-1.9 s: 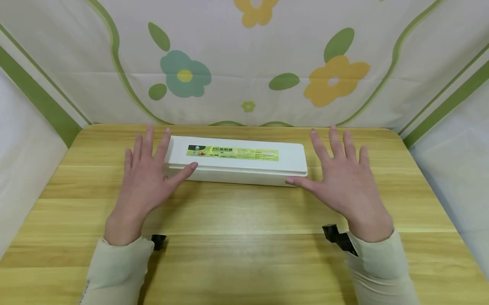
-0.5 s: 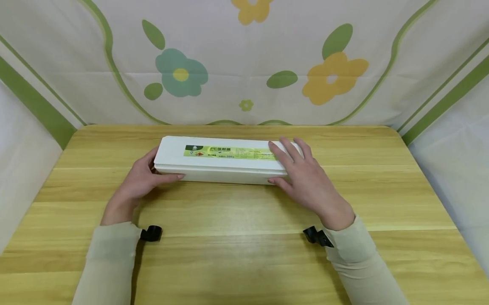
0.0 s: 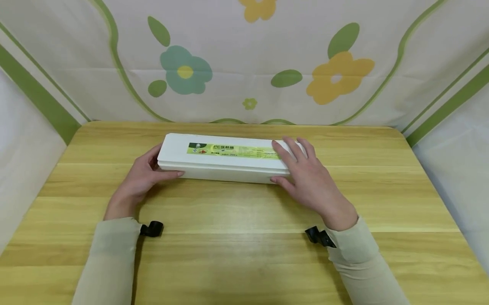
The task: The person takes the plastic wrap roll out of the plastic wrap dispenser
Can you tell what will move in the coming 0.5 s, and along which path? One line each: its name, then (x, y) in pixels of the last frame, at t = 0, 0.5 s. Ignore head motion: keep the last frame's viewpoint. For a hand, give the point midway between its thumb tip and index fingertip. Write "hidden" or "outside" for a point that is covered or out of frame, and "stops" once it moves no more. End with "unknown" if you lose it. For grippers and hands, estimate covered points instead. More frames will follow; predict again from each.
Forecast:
right hand: (273, 162) (256, 162)

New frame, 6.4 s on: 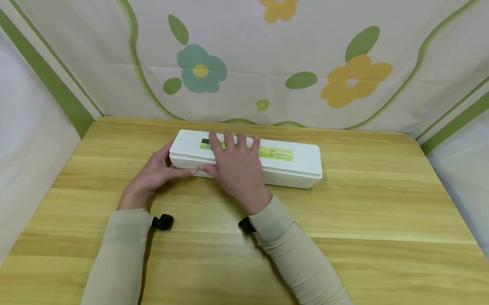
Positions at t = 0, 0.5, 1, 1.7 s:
right hand: (205, 151) (203, 148) (205, 152) (230, 157)

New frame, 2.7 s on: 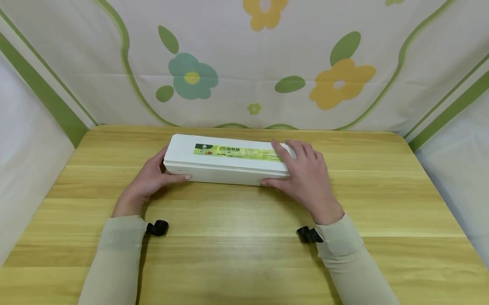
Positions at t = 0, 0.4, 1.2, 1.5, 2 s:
right hand: (268, 165) (267, 163) (268, 164) (267, 164) (247, 162)

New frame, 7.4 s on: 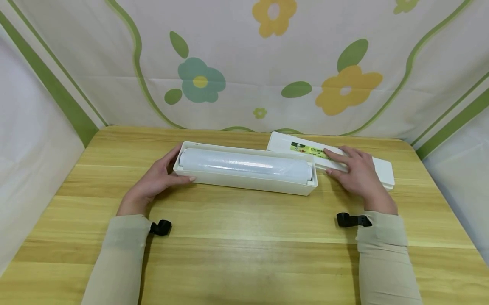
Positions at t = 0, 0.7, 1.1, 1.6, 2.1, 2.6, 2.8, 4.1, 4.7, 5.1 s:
right hand: (328, 161) (328, 147) (311, 149) (280, 169) (278, 171) (279, 170) (278, 170) stops

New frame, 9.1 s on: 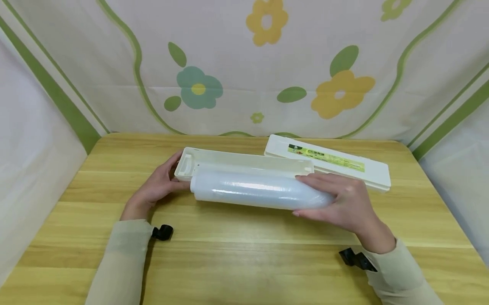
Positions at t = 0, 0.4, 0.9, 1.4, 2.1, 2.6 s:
plastic wrap roll: (264, 191) (269, 199) (276, 209) (276, 209) (278, 204) (278, 203)
right hand: (298, 198) (303, 206) (307, 217) (309, 214) (311, 210) (310, 208)

